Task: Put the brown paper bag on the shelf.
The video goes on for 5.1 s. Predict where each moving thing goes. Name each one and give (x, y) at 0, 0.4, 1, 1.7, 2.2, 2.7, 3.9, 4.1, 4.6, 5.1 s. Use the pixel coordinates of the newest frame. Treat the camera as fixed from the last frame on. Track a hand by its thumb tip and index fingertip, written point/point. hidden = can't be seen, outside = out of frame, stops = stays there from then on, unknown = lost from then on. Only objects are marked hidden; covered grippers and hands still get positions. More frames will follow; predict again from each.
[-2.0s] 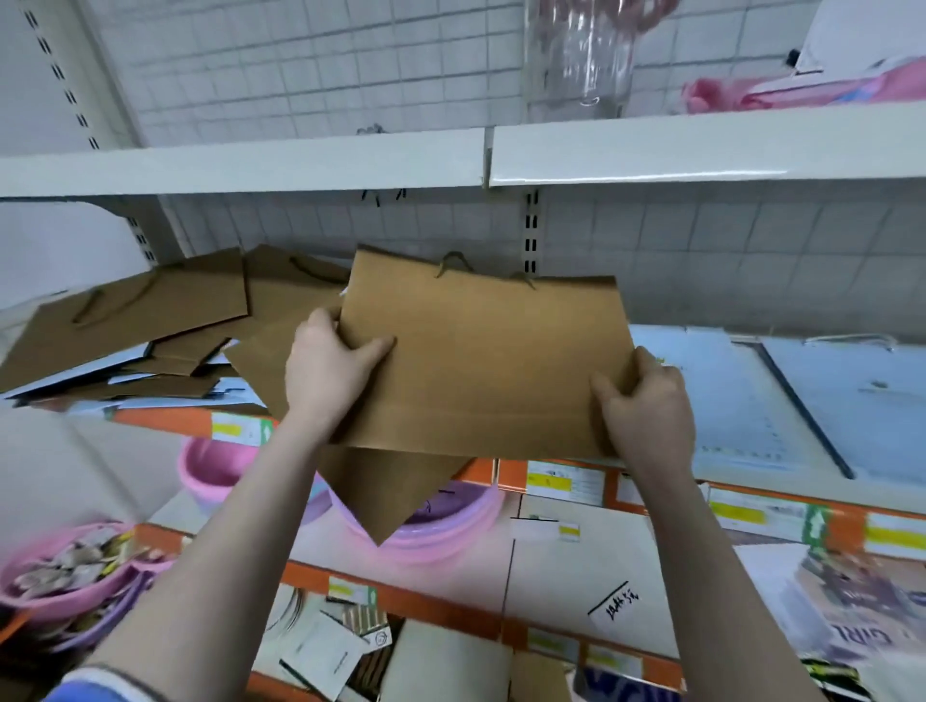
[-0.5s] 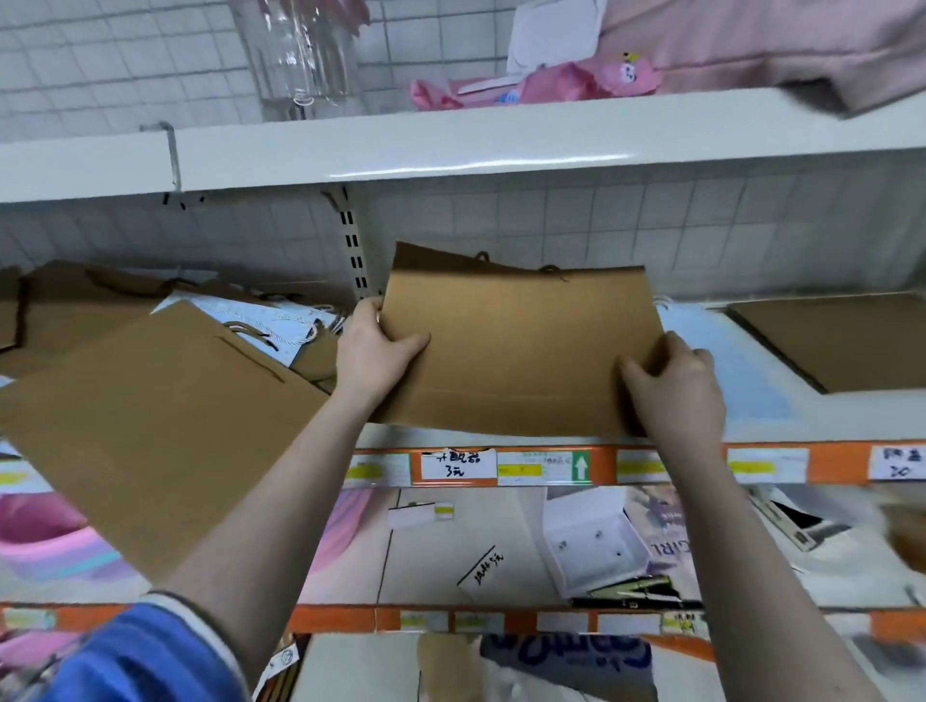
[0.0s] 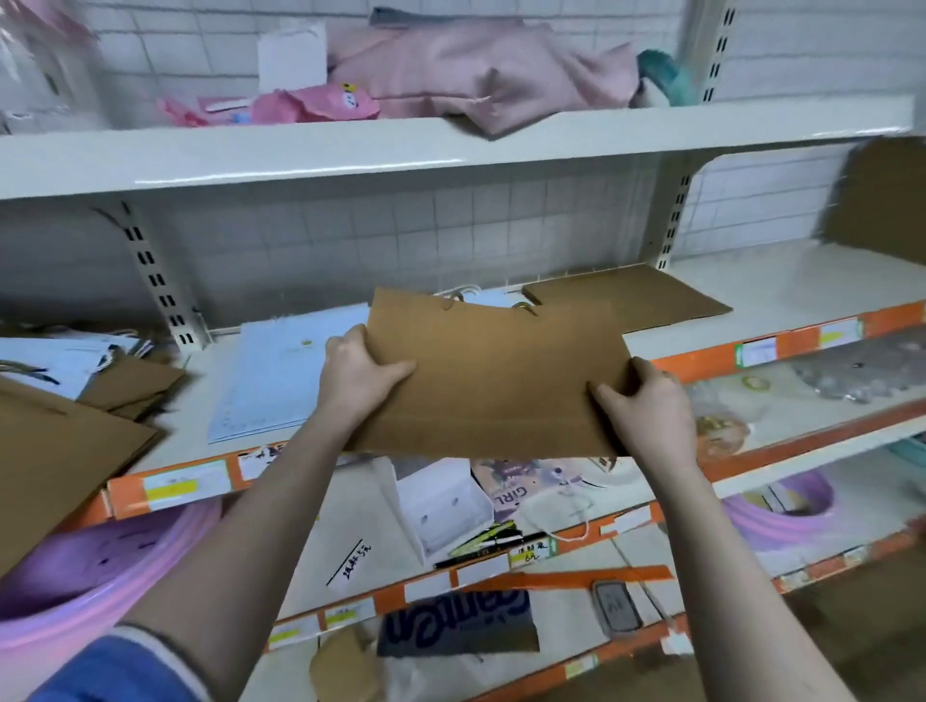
brown paper bag: (495, 376) (708, 347) (805, 294) (760, 277) (756, 280) (751, 281) (740, 274) stops
brown paper bag: (36, 463) (36, 463) (36, 463) (36, 463) (36, 463) (36, 463) (36, 463) (36, 463) (36, 463) outside
left hand: (413, 358)/(372, 333) (645, 335)/(592, 313) (754, 276)/(713, 267) (731, 275)/(692, 269) (734, 279)/(696, 279) (732, 279)/(693, 280) (633, 406)/(592, 391) (542, 487)/(496, 470) (67, 506)/outside outside
right hand: (597, 379)/(626, 366) (816, 342)/(838, 339) (887, 290)/(905, 293) (817, 259)/(827, 258) (805, 267)/(812, 268) (794, 269)/(802, 262) (690, 347)/(679, 321) (607, 382)/(594, 349) (271, 436)/(280, 400) (60, 463)/(101, 435)

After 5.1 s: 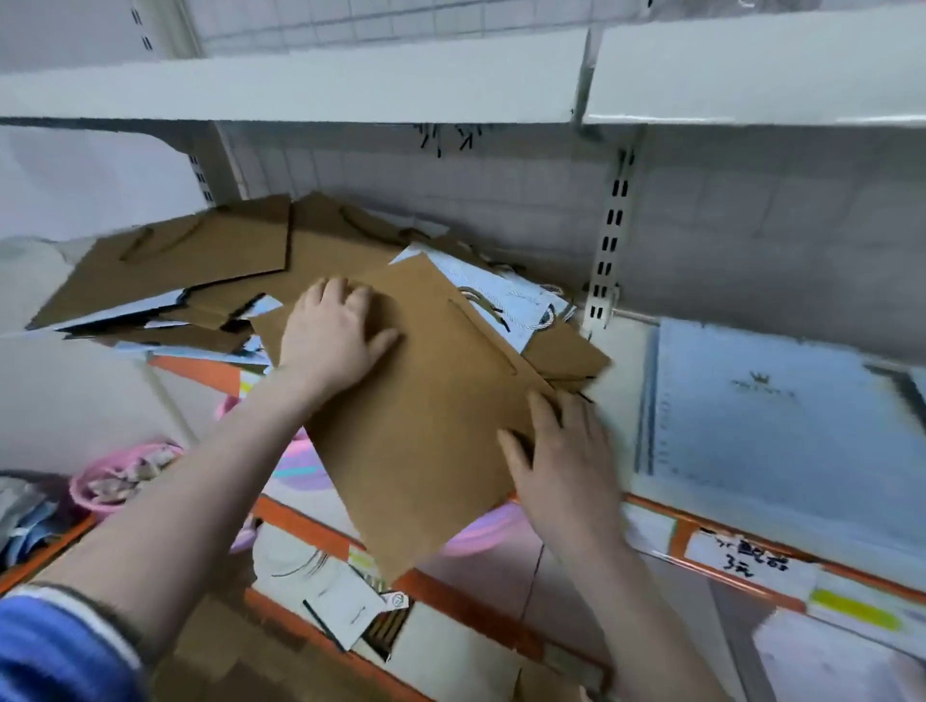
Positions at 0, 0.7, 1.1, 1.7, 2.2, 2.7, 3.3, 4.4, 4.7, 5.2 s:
brown paper bag: (412, 405) (391, 383) (400, 361) (452, 409) outside outside outside outside outside outside
left hand: (396, 329)/(362, 288) (382, 307)/(339, 271) (351, 274)/(319, 262) (390, 337)/(359, 276) (883, 597)/(750, 447) outside outside outside outside outside
right hand: (508, 428)/(538, 410) (477, 464)/(539, 448) (489, 437)/(547, 438) (606, 448)/(676, 454) outside unknown

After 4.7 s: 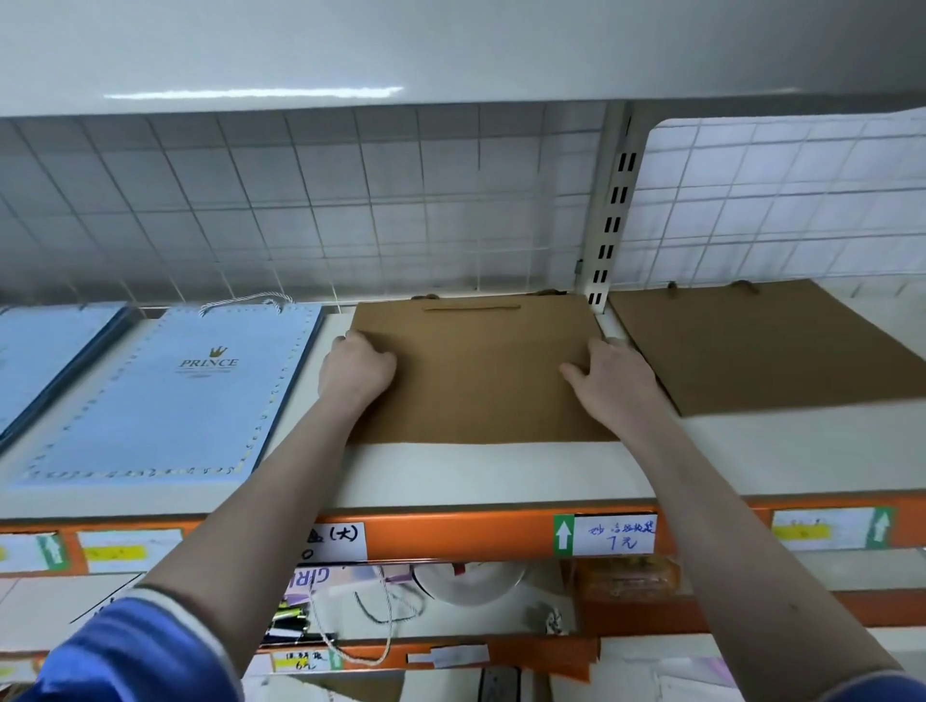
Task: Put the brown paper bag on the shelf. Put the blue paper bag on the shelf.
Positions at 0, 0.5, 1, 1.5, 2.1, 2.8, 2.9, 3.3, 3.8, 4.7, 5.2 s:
blue PRINCE paper bag: outside outside outside outside outside outside outside outside outside outside (26, 391)
left hand: (380, 355)/(360, 349) (393, 347)/(356, 337) (337, 375)/(284, 320) outside outside outside outside outside outside outside (15, 326)/(18, 300)
right hand: (563, 358)/(586, 352) (561, 348)/(579, 347) (526, 383)/(557, 340) (142, 512)/(193, 431) outside outside outside outside outside outside (86, 400)/(128, 420)

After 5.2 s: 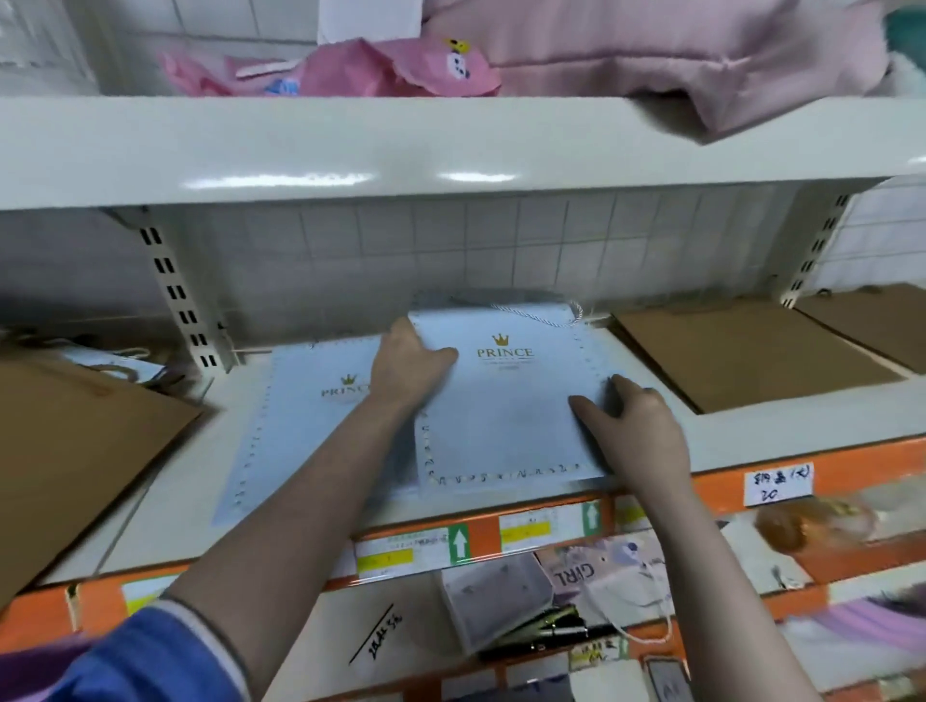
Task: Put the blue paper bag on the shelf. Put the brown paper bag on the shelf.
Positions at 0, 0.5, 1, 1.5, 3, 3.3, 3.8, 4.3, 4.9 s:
blue PRINCE paper bag: (506, 394) (560, 386) (551, 393) (553, 390) hidden (552, 390) stops
brown paper bag: (65, 449) (65, 449) (65, 449) (65, 449) (112, 434) (119, 434) (99, 410) (58, 406) (59, 488)
left hand: (450, 344)/(415, 325) (506, 354)/(478, 343) (495, 365)/(473, 367) (499, 369)/(472, 337) outside outside outside outside outside
right hand: (575, 394)/(604, 407) (628, 388)/(640, 394) (620, 379)/(625, 380) (599, 417)/(614, 394) outside/(29, 448) outside/(44, 439) outside/(129, 435) outside/(57, 459) outside/(49, 577)

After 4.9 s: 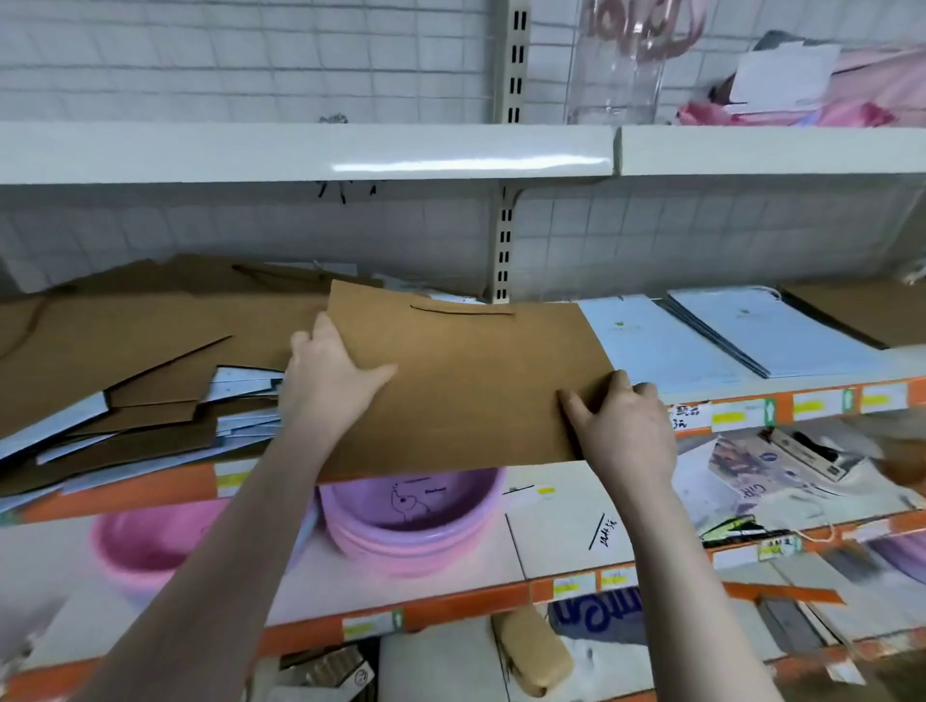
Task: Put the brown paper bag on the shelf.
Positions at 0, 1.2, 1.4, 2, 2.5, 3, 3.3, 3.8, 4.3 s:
brown paper bag: (460, 384) (918, 344) outside outside outside (904, 312) (898, 312) stops
left hand: (396, 362)/(333, 322) (843, 322)/(780, 295) (866, 304)/(801, 276) (923, 303)/(870, 287) (871, 308)/(821, 295) (851, 308)/(815, 309) (850, 305)/(810, 307) (891, 317)/(861, 289) (889, 381)/(852, 349)
right hand: (567, 385)/(610, 390) outside outside outside outside outside outside outside outside/(916, 345)

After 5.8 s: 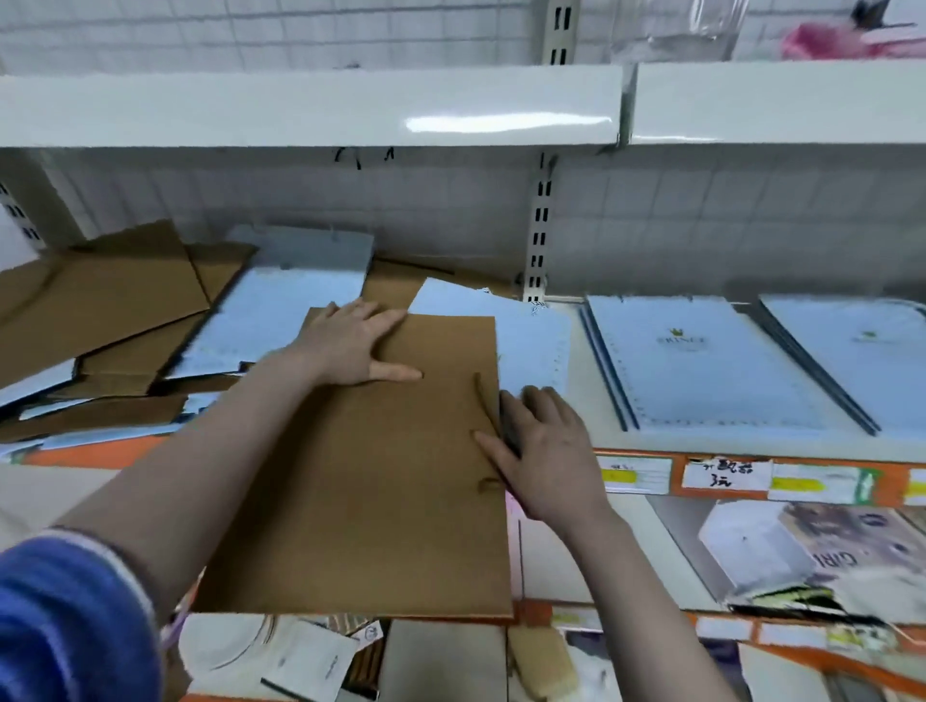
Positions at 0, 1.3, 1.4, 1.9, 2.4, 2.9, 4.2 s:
brown paper bag: (383, 463) (393, 356) (391, 353) (361, 363) (303, 415) (252, 423) outside
left hand: (420, 371)/(403, 304) (308, 289)/(278, 319) (301, 289)/(277, 320) (267, 297)/(251, 309) (203, 344)/(192, 354) (154, 368)/(150, 375) outside
right hand: (479, 425)/(506, 412) (485, 377)/(539, 375) (483, 377)/(534, 381) (482, 368)/(516, 373) (449, 375)/(488, 395) (430, 401)/(475, 394) outside

